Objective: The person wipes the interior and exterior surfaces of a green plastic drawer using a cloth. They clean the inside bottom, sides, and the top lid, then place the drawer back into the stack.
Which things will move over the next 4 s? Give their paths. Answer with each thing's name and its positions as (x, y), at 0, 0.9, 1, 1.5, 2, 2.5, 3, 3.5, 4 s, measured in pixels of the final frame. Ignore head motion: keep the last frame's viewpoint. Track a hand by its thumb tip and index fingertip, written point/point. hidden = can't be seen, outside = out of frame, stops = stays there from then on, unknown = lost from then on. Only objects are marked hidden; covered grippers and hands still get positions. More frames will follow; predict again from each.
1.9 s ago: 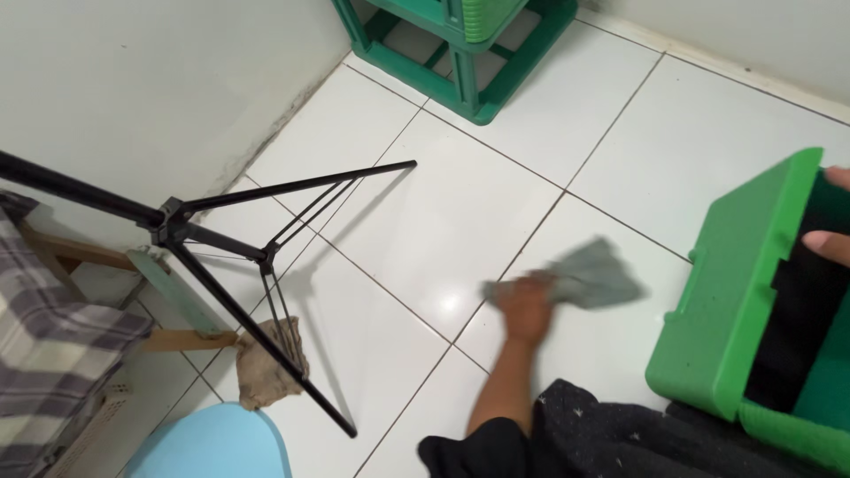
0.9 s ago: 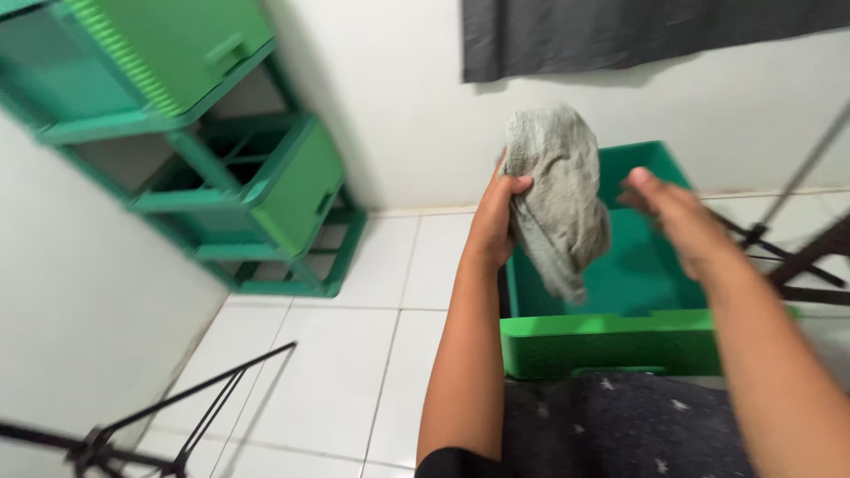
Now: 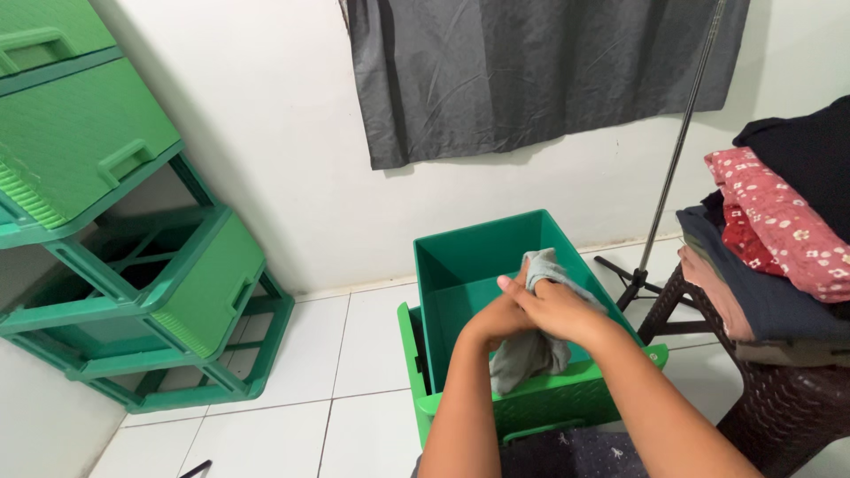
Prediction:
grey cleaning cloth: (538, 325) (527, 277) (528, 279) (535, 276) (520, 270) (514, 274) (495, 276) (496, 281) (560, 295)
empty green plastic drawer: (511, 325) (511, 325) (511, 325) (511, 325) (511, 325) (511, 325) (528, 315) (521, 311) (505, 300)
left hand: (547, 309)/(532, 259) (514, 268)/(510, 232) (522, 267)/(512, 231) (529, 242)/(499, 248) (524, 249)/(513, 233) (510, 247)/(506, 236) (489, 249)/(483, 241) (491, 253)/(485, 245) (554, 263)/(534, 260)
right hand: (504, 278)/(525, 286) (539, 292)/(543, 238) (531, 295)/(543, 245) (537, 276)/(542, 248) (540, 254)/(528, 243) (562, 252)/(566, 239) (598, 298)/(609, 262) (591, 277)/(599, 284) (601, 265)/(606, 263)

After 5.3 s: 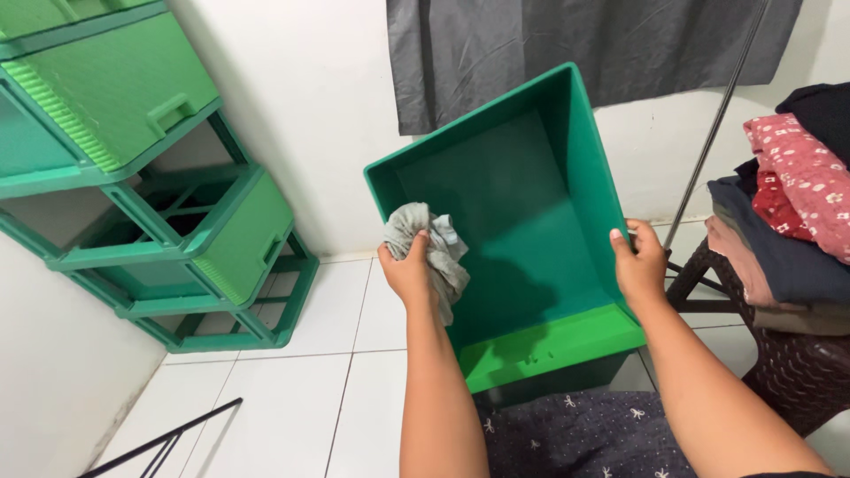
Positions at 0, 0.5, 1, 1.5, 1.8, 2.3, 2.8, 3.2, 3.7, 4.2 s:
grey cleaning cloth: (432, 255) (440, 270) (446, 279) (444, 275) (420, 231) (490, 192) (420, 224) (568, 206) (472, 232) (540, 228)
empty green plastic drawer: (505, 239) (521, 263) (529, 274) (530, 282) (533, 279) (536, 288) (537, 288) (534, 289) stops
left hand: (422, 234)/(401, 234) (435, 248)/(413, 244) (444, 258)/(419, 250) (439, 250)/(415, 249) (418, 210)/(364, 199) (510, 188)/(469, 155) (429, 219)/(389, 201) (574, 228)/(579, 181) (489, 220)/(434, 225) (545, 209)/(502, 192)
right hand: (613, 234)/(617, 228) (608, 243)/(624, 256) (608, 244)/(626, 245) (611, 228)/(627, 226) (608, 228)/(617, 225) (629, 250)/(622, 208) (623, 256)/(621, 214) (623, 251)/(622, 211) (634, 250)/(634, 207) (632, 261)/(630, 222)

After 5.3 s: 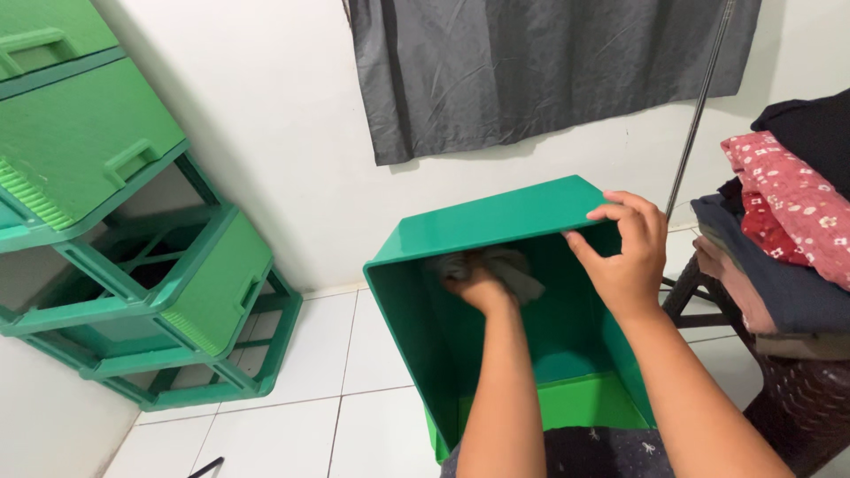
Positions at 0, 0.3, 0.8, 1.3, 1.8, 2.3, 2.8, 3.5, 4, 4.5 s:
grey cleaning cloth: (494, 271) (482, 270) (544, 279) (552, 266) (553, 355) (530, 251) (532, 350) (522, 381) (472, 378) (462, 390)
empty green plastic drawer: (515, 323) (514, 321) (509, 320) (515, 326) (519, 317) (510, 306) (511, 313) (497, 299) (490, 286) (503, 304)
left hand: (478, 252)/(463, 258) (459, 237)/(451, 249) (557, 287)/(559, 255) (545, 286)/(547, 256) (567, 358)/(580, 347) (534, 246)/(536, 229) (538, 360)/(550, 348) (516, 400)/(532, 373) (460, 386)/(483, 363) (446, 399)/(465, 375)
right hand: (571, 236)/(598, 219) (559, 239)/(584, 226) (563, 238)/(590, 223) (573, 241)/(598, 226) (578, 233)/(599, 217) (579, 233)/(597, 219) (583, 233)/(607, 204) (590, 276)/(597, 280) (589, 247)/(600, 252) (588, 267)/(597, 269)

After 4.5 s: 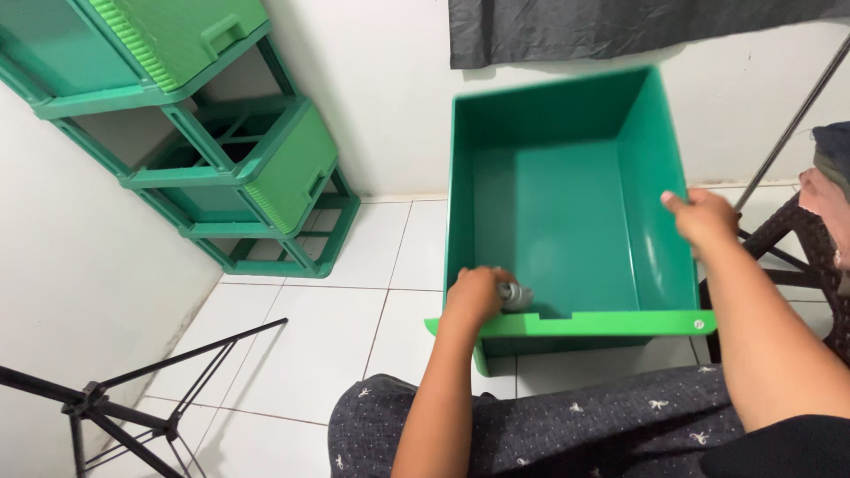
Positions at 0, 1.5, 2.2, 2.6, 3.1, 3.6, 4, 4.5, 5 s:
grey cleaning cloth: (509, 295) (510, 264) (506, 246) (527, 237) (504, 268) (524, 252) (534, 253) (542, 250) (535, 255)
empty green plastic drawer: (564, 223) (543, 281) stops
left hand: (493, 300)/(514, 282) (498, 250)/(493, 232) (520, 245)/(496, 239) (547, 250)/(499, 223) (503, 244)/(481, 241) (505, 240)/(514, 237) (504, 243)/(521, 235) (515, 245)/(531, 240) (506, 243)/(523, 235)
right hand: (665, 198)/(674, 203) (518, 242)/(525, 235) (550, 223)/(514, 251) (568, 206)/(551, 211) (545, 236)/(551, 239) (555, 219)/(537, 226) (577, 207)/(546, 220) (590, 200)/(555, 214) (573, 211)/(561, 218)

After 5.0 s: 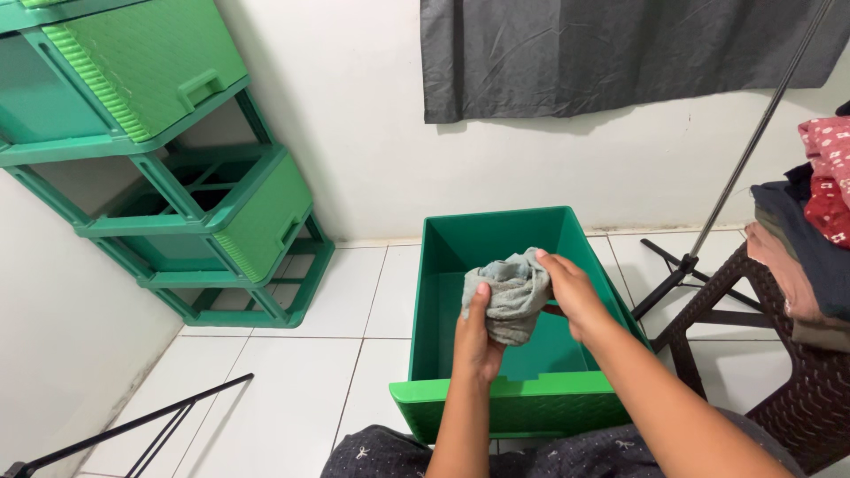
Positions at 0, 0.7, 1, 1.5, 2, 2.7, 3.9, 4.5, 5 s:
grey cleaning cloth: (507, 296) (491, 290) (501, 290) (511, 299) (511, 269) (470, 294) (490, 281) stops
empty green plastic drawer: (517, 324) (517, 324) (517, 324) (517, 324) (517, 324) (504, 310) (479, 303) (472, 307) (472, 301)
left hand: (479, 286)/(495, 277) (461, 286)/(480, 271) (473, 287)/(482, 274) (496, 299)/(511, 283) (508, 251)/(508, 248) (484, 295)/(477, 275) (497, 287)/(500, 269) (528, 384)/(548, 383) (491, 289)/(500, 276)
right hand: (540, 254)/(530, 260) (506, 270)/(508, 256) (499, 298)/(500, 270) (515, 301)/(505, 281) (546, 262)/(554, 243) (587, 298)/(573, 267) (559, 295)/(537, 292) (556, 301)/(542, 305) (553, 305)/(548, 305)

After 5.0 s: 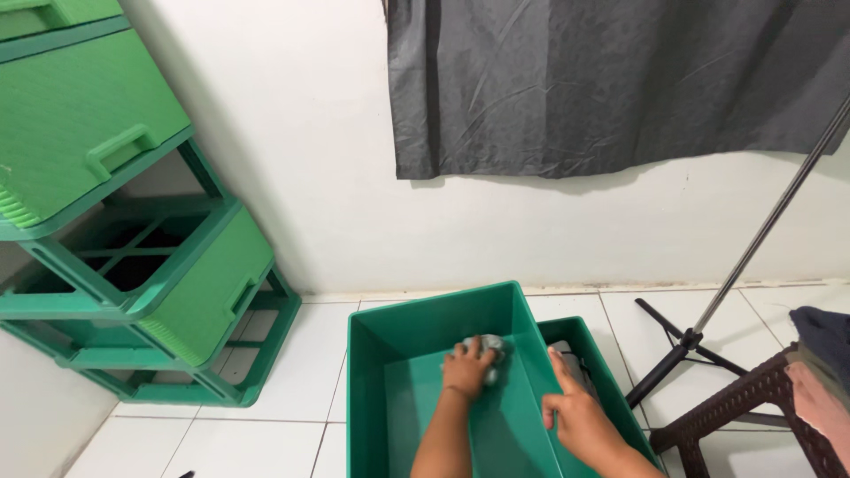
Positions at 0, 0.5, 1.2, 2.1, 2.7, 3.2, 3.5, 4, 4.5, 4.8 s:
grey cleaning cloth: (483, 356) (416, 385) outside (429, 450) (434, 365) (525, 424) outside (432, 398) (355, 451) (356, 403)
empty green plastic drawer: (458, 408) (469, 416) (477, 426) (480, 424) (459, 412) (467, 417) (476, 424) (480, 430) (471, 441) (468, 432)
left hand: (482, 367)/(492, 350) (421, 395)/(425, 373) outside (435, 445)/(432, 422) (452, 356)/(444, 343) (530, 455)/(547, 436) outside (426, 429)/(437, 395) outside/(378, 450) (374, 427)/(384, 398)
right hand: (560, 415)/(555, 419) (559, 404)/(555, 409) (568, 404)/(559, 408) (566, 405)/(563, 412) (557, 410)/(556, 417) (565, 405)/(559, 408) (567, 398)/(557, 407) (572, 427)/(586, 360) (572, 428)/(579, 368) (571, 429)/(570, 370)

